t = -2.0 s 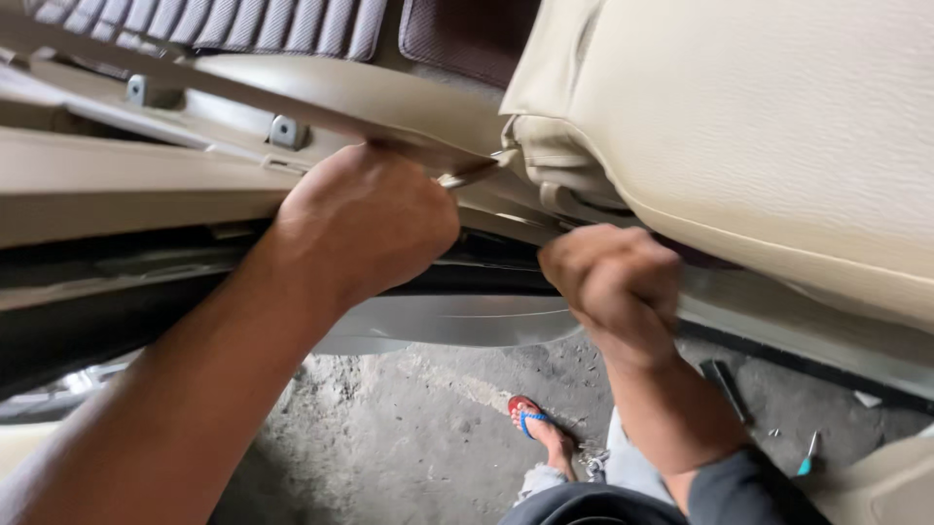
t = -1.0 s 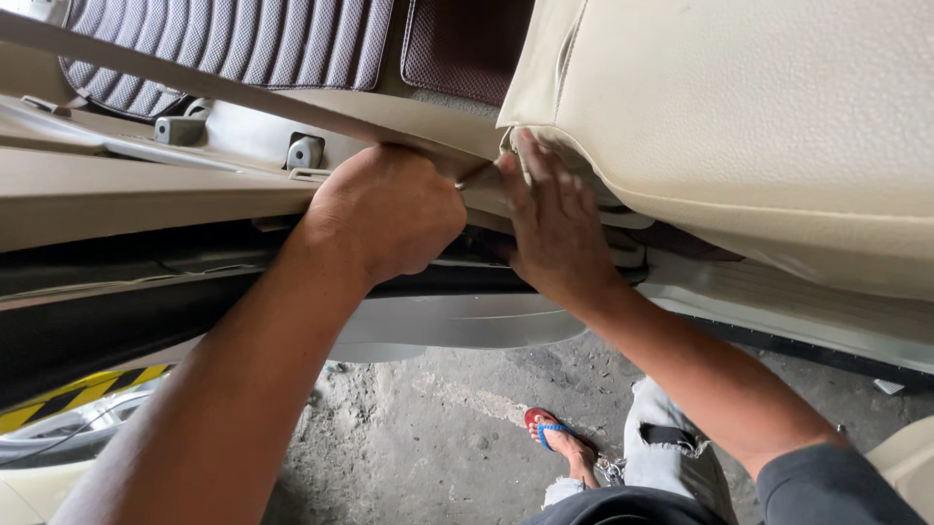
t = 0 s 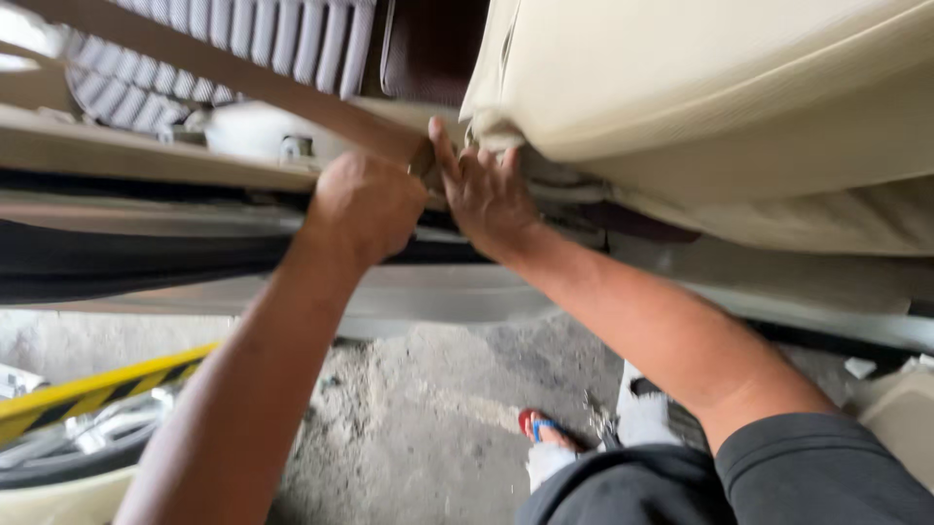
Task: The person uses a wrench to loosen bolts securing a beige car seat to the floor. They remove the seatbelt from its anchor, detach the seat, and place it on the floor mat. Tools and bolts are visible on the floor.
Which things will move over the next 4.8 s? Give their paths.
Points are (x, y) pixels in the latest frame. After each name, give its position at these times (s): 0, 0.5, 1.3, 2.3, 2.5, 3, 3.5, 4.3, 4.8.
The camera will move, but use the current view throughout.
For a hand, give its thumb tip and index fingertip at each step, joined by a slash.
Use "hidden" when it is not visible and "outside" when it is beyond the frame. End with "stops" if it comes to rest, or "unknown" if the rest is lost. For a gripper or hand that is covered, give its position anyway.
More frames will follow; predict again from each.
black rubber door seal: (153, 260) (153, 260) (245, 279) (194, 259) (115, 288) outside outside outside (16, 400)
left hand: (392, 212)/(384, 220) (419, 247)/(409, 203) (443, 241)/(438, 236) (357, 301)/(297, 306) (235, 280)/(176, 280) (376, 239)/(355, 238) (300, 237)/(266, 240) (364, 251)/(320, 215) (374, 225)/(424, 219)
right hand: (459, 186)/(438, 121) (476, 270)/(470, 200) (460, 272)/(456, 226) (465, 256)/(460, 206) (340, 229)/(312, 165) unknown

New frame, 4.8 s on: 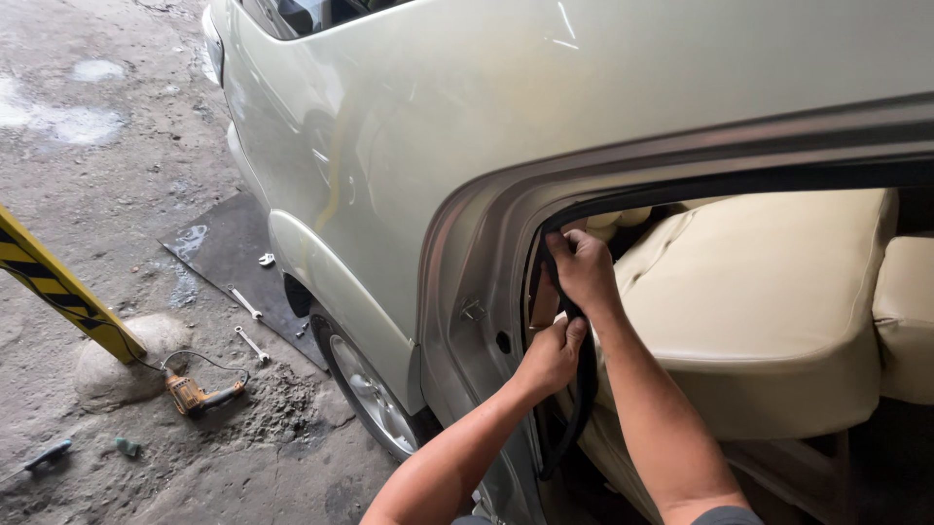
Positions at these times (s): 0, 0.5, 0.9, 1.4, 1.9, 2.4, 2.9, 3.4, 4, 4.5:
black rubber door seal: (552, 262) (540, 268) (529, 275) (506, 277) (487, 287) (494, 320) (488, 321) (484, 316) (508, 296) (537, 274)
left hand: (583, 319)/(579, 336) (558, 328)/(538, 317) (531, 321)/(514, 326) (528, 332)/(504, 334) (522, 358)/(499, 361) (522, 358)/(505, 366) (524, 360)/(507, 365) (525, 361)/(506, 367) (526, 362)/(506, 368) (528, 364)/(511, 373)
right hand: (548, 234)/(553, 253) (547, 234)/(540, 255) (527, 276)/(531, 283) (525, 390)/(536, 383) (521, 405)/(536, 395) (534, 444)/(545, 437) (540, 467)/(552, 455) (540, 477)/(553, 470) (547, 369)/(548, 374) (590, 247)/(563, 238)

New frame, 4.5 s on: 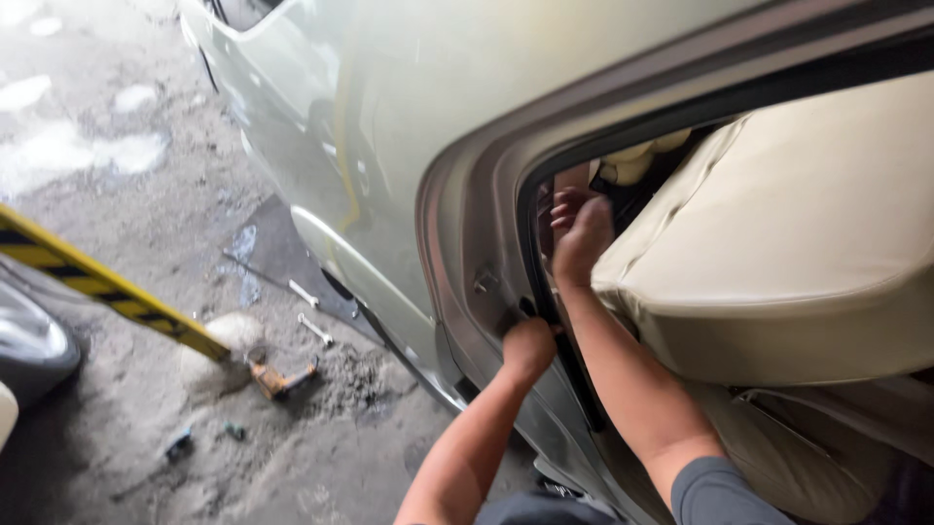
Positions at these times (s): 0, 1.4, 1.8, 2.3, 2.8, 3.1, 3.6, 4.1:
black rubber door seal: (530, 248) (573, 216) (573, 216) (573, 216) (534, 227) (536, 242) stops
left hand: (560, 329)/(545, 339) (549, 162)/(555, 91) (548, 151)/(548, 96) (557, 159)/(551, 93) (569, 171)/(550, 94) (514, 179)/(495, 127) (489, 188)/(477, 143) (484, 187)/(472, 145)
right hand: (599, 200)/(569, 194) (707, 152)/(670, 124) (625, 152)/(620, 129) (628, 162)/(576, 155) (559, 207)/(546, 204) (617, 230)/(598, 216) (629, 192)/(689, 145) (674, 195)/(716, 162)

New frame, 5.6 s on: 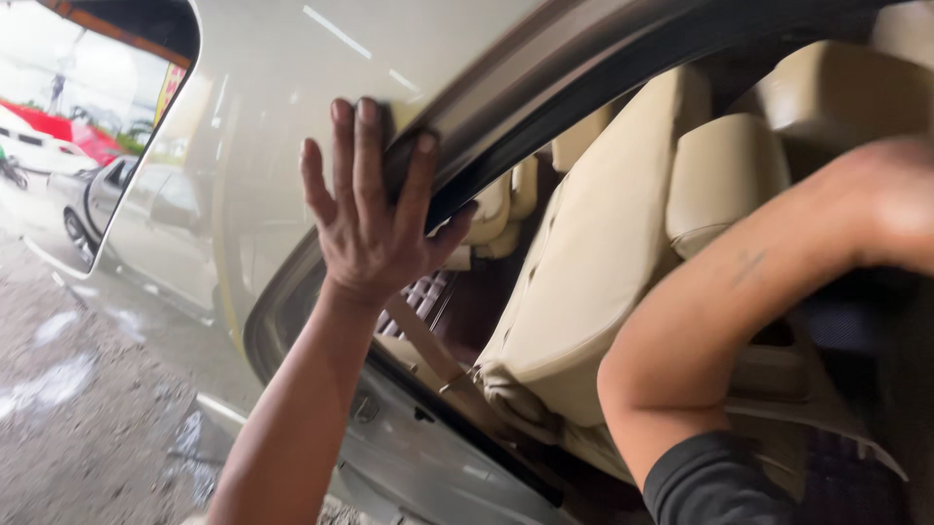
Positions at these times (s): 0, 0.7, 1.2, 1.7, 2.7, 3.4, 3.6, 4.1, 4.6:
beige seat backrest: (598, 248) (598, 248) (596, 277) (529, 287) (500, 313) stops
left hand: (462, 205)/(420, 131) (374, 295)/(375, 251) (398, 285)/(401, 258) (403, 302)/(394, 269) (440, 379)/(442, 345) (490, 444)/(484, 419) (495, 457)/(496, 431) outside/(555, 521) outside/(481, 520)
right hand: (781, 126)/(797, 66) (593, 386)/(578, 356) (677, 343)/(671, 308) (543, 278)/(528, 258) outside (701, 461)/(707, 440) (697, 470)/(695, 447) (699, 460)/(699, 436) outside

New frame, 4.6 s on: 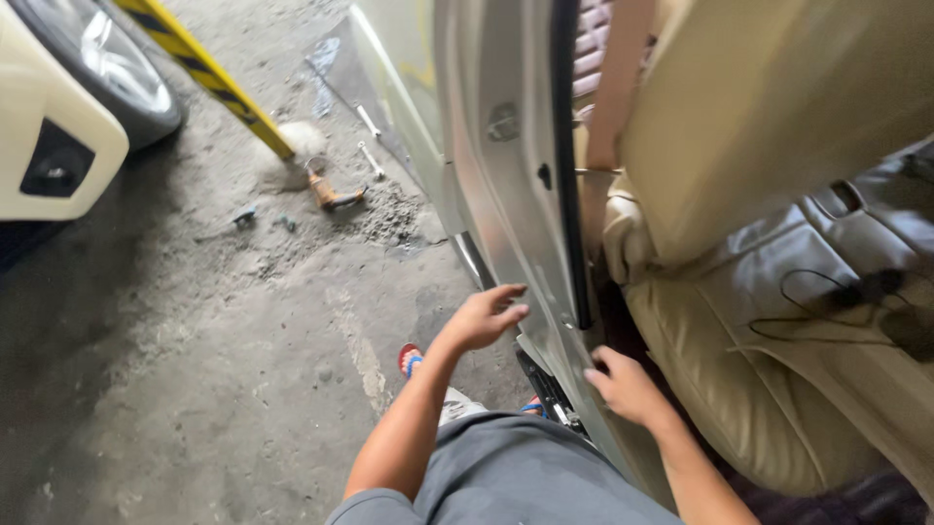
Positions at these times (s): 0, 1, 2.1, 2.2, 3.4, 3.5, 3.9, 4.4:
left hand: (524, 315)/(521, 291) (492, 242)/(499, 246) (583, 279)/(583, 278) (583, 279)/(583, 278) (587, 286)/(587, 281) (599, 291)/(600, 284) (491, 228)/(506, 212) (270, 107)/(286, 96)
right hand: (586, 373)/(590, 360) (596, 270)/(602, 279) (599, 317)/(601, 302) (597, 314)/(597, 299) (596, 297)/(597, 312) (600, 298)/(600, 312) (573, 289)/(576, 297) (301, 130)/(300, 120)

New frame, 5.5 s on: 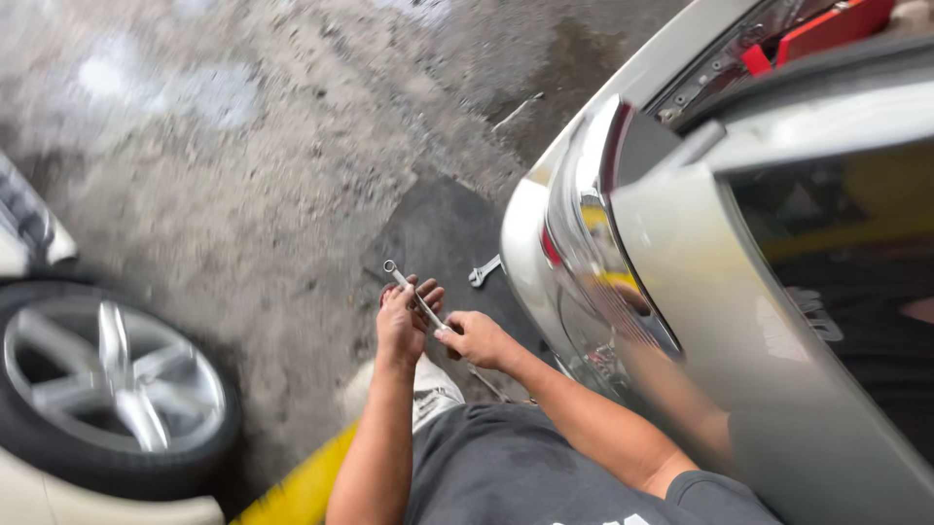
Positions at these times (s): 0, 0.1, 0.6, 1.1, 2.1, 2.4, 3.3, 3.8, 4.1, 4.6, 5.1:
silver combination wrench: (419, 299) (406, 249) (445, 83) (691, 83) (776, 89) stops
small beige plastic cover: hidden hidden (824, 182) (824, 182) (824, 182) (820, 181) (689, 94) (739, 75) (760, 74) (751, 110) (760, 82)
maroon ribbed cargo mat: hidden (843, 150) (843, 150) (843, 150) (843, 150) (843, 150) (843, 150) (843, 150) (843, 150) (843, 150) (824, 171)
left hand: (406, 287)/(413, 280) (396, 238)/(403, 231) (420, 42)/(429, 41) outside (788, 96)/(778, 106) (823, 161)/(858, 172) (709, 57)/(719, 71) (756, 38)/(783, 65) (772, 32)/(798, 72) (774, 70)/(782, 111) (786, 55)/(786, 91)
right hand: (436, 333)/(444, 341) (418, 284)/(427, 292) (421, 90)/(414, 100) (673, 47)/(659, 49) (696, 105)/(682, 127) (693, 98)/(677, 116) (686, 77)/(685, 100) (747, 41)/(759, 54) (767, 35)/(784, 44) (727, 164)/(719, 185) (779, 297)/(726, 303)

